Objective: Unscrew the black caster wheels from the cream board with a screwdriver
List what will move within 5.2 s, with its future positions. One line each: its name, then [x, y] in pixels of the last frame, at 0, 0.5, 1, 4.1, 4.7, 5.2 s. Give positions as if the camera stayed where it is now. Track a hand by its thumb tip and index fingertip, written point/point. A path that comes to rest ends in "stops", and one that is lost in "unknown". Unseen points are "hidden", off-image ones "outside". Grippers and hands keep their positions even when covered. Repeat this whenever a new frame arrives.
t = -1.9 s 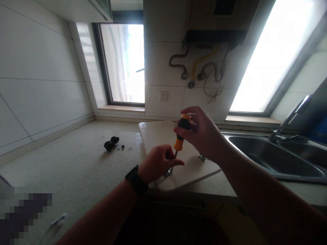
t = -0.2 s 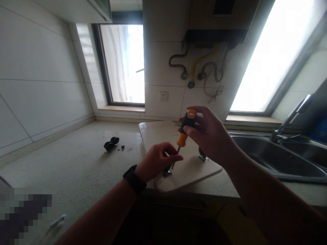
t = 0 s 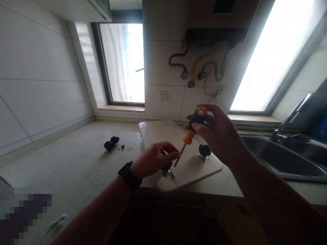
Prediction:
orange and black screwdriver: [191, 133] [206, 137] [217, 145] [227, 182] [239, 199] [260, 205]
cream board: [178, 148] [178, 148] [178, 148] [178, 153] [183, 156] [188, 158]
left hand: [181, 156]/[179, 155] [177, 168]/[179, 166] [178, 173]/[175, 173] [145, 144]/[146, 146] [150, 143]/[156, 146] [154, 139]/[156, 140]
right hand: [191, 125]/[197, 110] [207, 127]/[214, 115] [221, 136]/[229, 122] [218, 161]/[219, 161] [227, 177]/[227, 173] [246, 189]/[248, 187]

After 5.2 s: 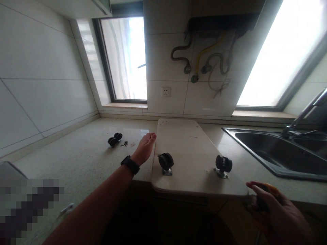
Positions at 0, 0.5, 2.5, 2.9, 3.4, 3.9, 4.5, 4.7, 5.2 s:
orange and black screwdriver: [265, 203] [261, 151] [164, 116] [166, 113] stops
cream board: [190, 154] [175, 135] stops
black caster wheel: [166, 163] [159, 137] stops
left hand: [155, 134]/[158, 136] [178, 154]/[182, 159] [167, 132]/[164, 137] [166, 129]/[164, 133] [166, 131]/[165, 135] [166, 131]/[167, 135] [167, 131]/[169, 132] [167, 131]/[168, 133] [168, 131]/[166, 133]
right hand: [250, 186]/[252, 184] [258, 134]/[270, 127] [159, 110]/[162, 105] [163, 109]/[167, 104] [161, 109]/[166, 104] [159, 111]/[169, 105] [161, 111]/[167, 106] [163, 111]/[164, 106] [161, 109]/[168, 104]

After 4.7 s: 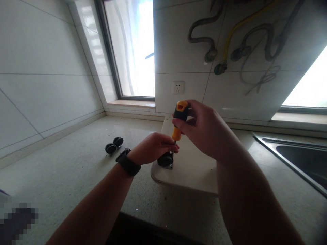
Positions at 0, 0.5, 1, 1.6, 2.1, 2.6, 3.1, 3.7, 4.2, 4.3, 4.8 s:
left hand: [178, 149]/[180, 151] [180, 150]/[177, 152] [182, 150]/[172, 151] [180, 148]/[184, 145] [182, 147]/[178, 148] [184, 148]/[177, 143] [181, 144]/[184, 143] [183, 146]/[173, 146] [180, 147]/[181, 144] [180, 146]/[179, 145] [183, 148]/[177, 144]
right hand: [172, 120]/[175, 111] [169, 117]/[183, 107] [170, 116]/[178, 105] [177, 121]/[173, 103] [173, 115]/[183, 101] [176, 118]/[177, 99] [172, 113]/[177, 100] [167, 119]/[177, 112] [181, 119]/[177, 103] [181, 118]/[177, 103] [173, 121]/[184, 95]

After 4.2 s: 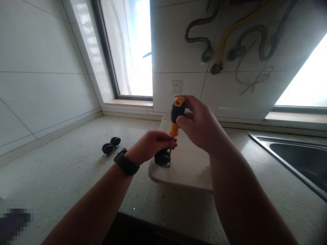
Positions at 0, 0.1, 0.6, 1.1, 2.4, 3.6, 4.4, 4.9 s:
orange and black screwdriver: [176, 122] [175, 122] [176, 122] [176, 123] [176, 121] [200, 101] [206, 99] [217, 95]
left hand: [177, 145]/[178, 142] [176, 145]/[176, 143] [180, 146]/[174, 142] [180, 144]/[173, 146] [178, 142]/[175, 144] [157, 138]/[160, 133] [122, 147]/[125, 144] [153, 151]/[156, 143]
right hand: [178, 118]/[173, 102] [177, 117]/[173, 102] [170, 120]/[181, 94] [169, 119]/[178, 99] [171, 116]/[177, 98] [200, 97]/[218, 78] [204, 95]/[225, 73] [211, 90]/[239, 65]

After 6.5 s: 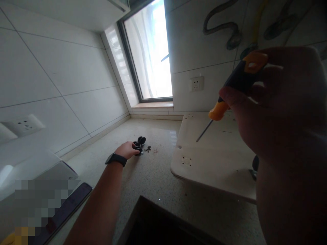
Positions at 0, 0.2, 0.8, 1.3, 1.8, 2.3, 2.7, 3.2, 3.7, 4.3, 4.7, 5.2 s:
orange and black screwdriver: [231, 94] [230, 94] [249, 92] outside outside outside outside outside hidden outside outside outside
cream board: [219, 151] [219, 151] [219, 151] [219, 151] [219, 151] [219, 151] [219, 151] [219, 159] stops
left hand: [139, 152]/[138, 151] [139, 152]/[137, 149] [158, 139]/[155, 134] [220, 206]/[227, 188] [213, 238]/[234, 230] outside/[222, 234] outside/[222, 235] outside outside outside outside outside
right hand: [220, 96]/[247, 58] [220, 98]/[244, 58] [242, 95]/[283, 44] outside outside [301, 190]/[294, 192] [307, 206]/[297, 203] [295, 234]/[293, 231] unknown

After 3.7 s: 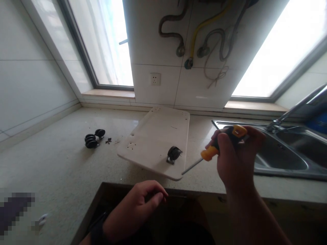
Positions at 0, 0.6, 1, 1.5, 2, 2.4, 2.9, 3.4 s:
orange and black screwdriver: [217, 146] [193, 138] [187, 140] [186, 139] [183, 140] [183, 140] [179, 142] [182, 141]
cream board: [158, 140] [158, 140] [158, 140] [158, 140] [153, 139] stops
left hand: [163, 196]/[167, 200] [163, 202]/[167, 205] [163, 181]/[167, 183] [166, 187]/[170, 193] [156, 167]/[160, 185] [155, 168]/[157, 184] stops
right hand: [218, 137]/[236, 132] [187, 136]/[204, 125] [176, 138]/[197, 126] [177, 143]/[195, 131] [180, 133]/[188, 130] [186, 137]/[180, 127] [179, 138]/[184, 135] [177, 133]/[179, 126]

